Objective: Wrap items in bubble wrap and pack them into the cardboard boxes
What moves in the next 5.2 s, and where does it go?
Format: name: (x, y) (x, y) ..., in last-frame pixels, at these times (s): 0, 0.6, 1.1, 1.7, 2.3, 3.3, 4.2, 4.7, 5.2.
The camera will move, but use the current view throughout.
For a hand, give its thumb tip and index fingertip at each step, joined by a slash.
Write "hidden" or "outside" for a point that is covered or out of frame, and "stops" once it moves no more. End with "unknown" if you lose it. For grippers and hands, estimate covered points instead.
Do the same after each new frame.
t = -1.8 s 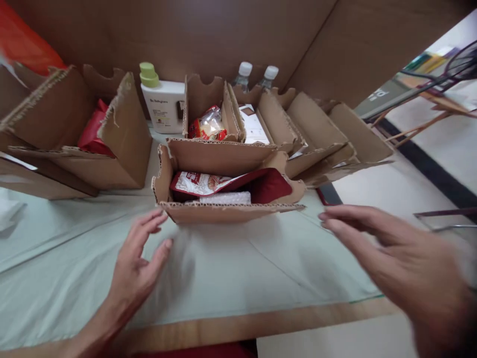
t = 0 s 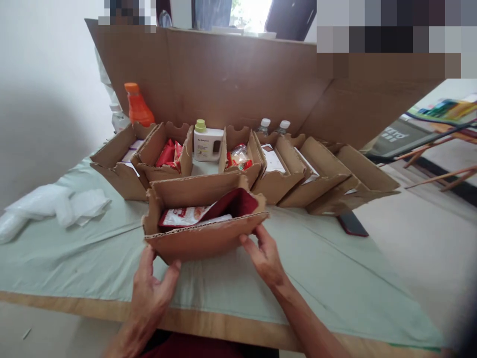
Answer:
cardboard box with maroon and white pouch: (205, 219) (179, 204) (184, 199) (207, 165) (204, 153) stops
cardboard box with red snack bag: (165, 156) (165, 156) (165, 156) (165, 156) (165, 156) (218, 240) (241, 203) stops
bubble wrap sheet: (83, 206) (83, 206) (83, 206) (83, 206) (83, 206) (83, 206) (83, 206) (83, 206) (80, 232)
left hand: (177, 256)/(169, 242) (180, 265)/(158, 240) (191, 267)/(171, 240) (221, 218)/(213, 195) (203, 276)/(213, 258) (164, 262)/(154, 239) (201, 264)/(195, 235) (77, 212)/(58, 205) (34, 252)/(55, 245)
right hand: (242, 233)/(241, 220) (218, 192)/(223, 175) (218, 189)/(220, 175) (231, 195)/(223, 196) (206, 197)/(201, 194) (279, 259)/(280, 231) (261, 248)/(263, 235) unknown

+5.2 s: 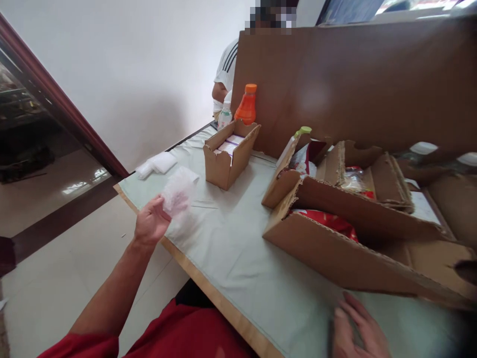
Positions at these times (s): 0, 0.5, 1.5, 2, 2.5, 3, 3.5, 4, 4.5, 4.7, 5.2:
bubble wrap sheet: (177, 194) (289, 299) (293, 306) (297, 307) (283, 293) (295, 304) (283, 297) (286, 330) (283, 332) (286, 310) (284, 303)
left hand: (166, 196)/(173, 197) (241, 262)/(257, 274) (277, 290)/(281, 284) (258, 273)/(260, 262) (250, 267)/(250, 265) (259, 282)/(267, 279) (250, 279)/(252, 278) (287, 286)/(304, 283) outside/(271, 352) (262, 320)/(276, 304) (259, 316)/(272, 295)

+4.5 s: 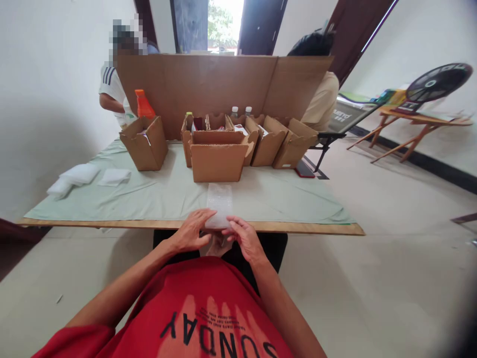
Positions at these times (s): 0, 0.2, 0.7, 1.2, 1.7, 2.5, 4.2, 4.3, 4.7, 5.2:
cardboard box with red snack bag: (219, 157) (219, 157) (219, 157) (219, 157) (219, 157) (219, 157) (221, 142) (221, 140) (225, 150) (201, 147)
bubble wrap sheet: (219, 206) (220, 202) (217, 199) (220, 203) (217, 205) (213, 209) hidden (241, 154) (241, 154) (222, 154)
left hand: (203, 231)/(215, 213) (208, 209)/(213, 200) (208, 210)/(209, 198) (208, 204)/(210, 199) (206, 207)/(209, 202) (210, 202)/(207, 194) (210, 156)/(215, 150) (206, 154)/(209, 139) (213, 163)/(202, 152) (185, 166)/(176, 165)
right hand: (230, 221)/(226, 217) (236, 220)/(236, 208) (225, 214)/(219, 211) (229, 210)/(226, 203) (226, 207)/(224, 204) (220, 210)/(217, 208) unknown

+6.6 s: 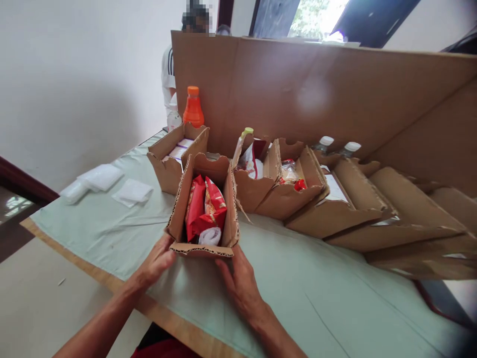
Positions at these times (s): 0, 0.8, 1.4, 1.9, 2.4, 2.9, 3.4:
cardboard box with red snack bag: (206, 209) (214, 159) stops
cardboard box with white and purple packs: (177, 156) (177, 156) (177, 156) (176, 159) (167, 183) (213, 244) (235, 224)
left hand: (186, 247)/(185, 234) (197, 201)/(196, 199) (195, 304)/(208, 289) (185, 299)/(196, 292) (127, 273)/(131, 259) (165, 268)/(160, 236) (198, 240)/(192, 222)
right hand: (219, 260)/(220, 238) (226, 238)/(220, 232) (182, 184)/(180, 160) (171, 166)/(171, 156) (180, 202)/(178, 201) (275, 280)/(286, 238) (269, 262)/(308, 236)

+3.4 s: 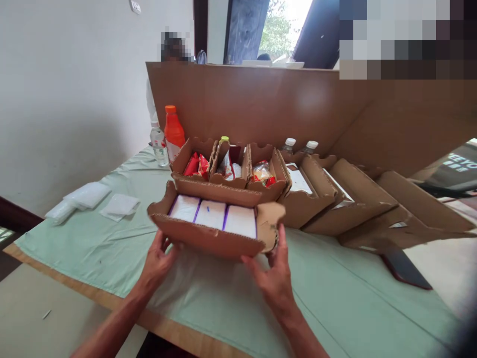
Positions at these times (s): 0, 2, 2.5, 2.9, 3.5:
cardboard box with white and purple packs: (215, 222) (223, 216) (223, 216) (222, 214) (244, 214)
bubble wrap sheet: (120, 207) (202, 316) (236, 287) (245, 299) (245, 299)
right hand: (244, 250)/(277, 224) (236, 300)/(224, 272) (272, 292)/(275, 281) (250, 254)/(257, 231) (266, 245)/(266, 238)

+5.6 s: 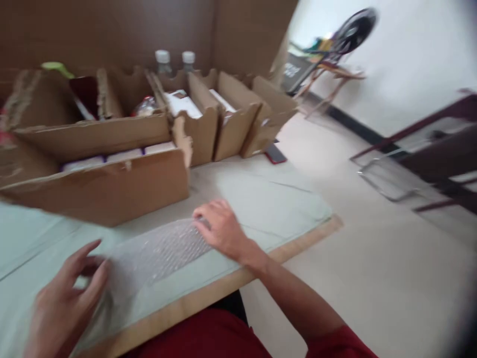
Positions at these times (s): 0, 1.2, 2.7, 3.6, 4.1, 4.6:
bubble wrap sheet: (155, 257) (154, 245) (176, 243) (92, 146) (91, 151) (83, 143)
left hand: (104, 257)/(98, 237) (103, 259)/(106, 255) (125, 265)/(137, 259) (24, 141)/(32, 187) (21, 157)/(5, 199) (2, 168)/(25, 182)
right hand: (195, 220)/(193, 219) (183, 215)/(186, 213) (210, 231)/(210, 213) (146, 139)/(172, 146) (148, 119)/(159, 121) (154, 104)/(167, 131)

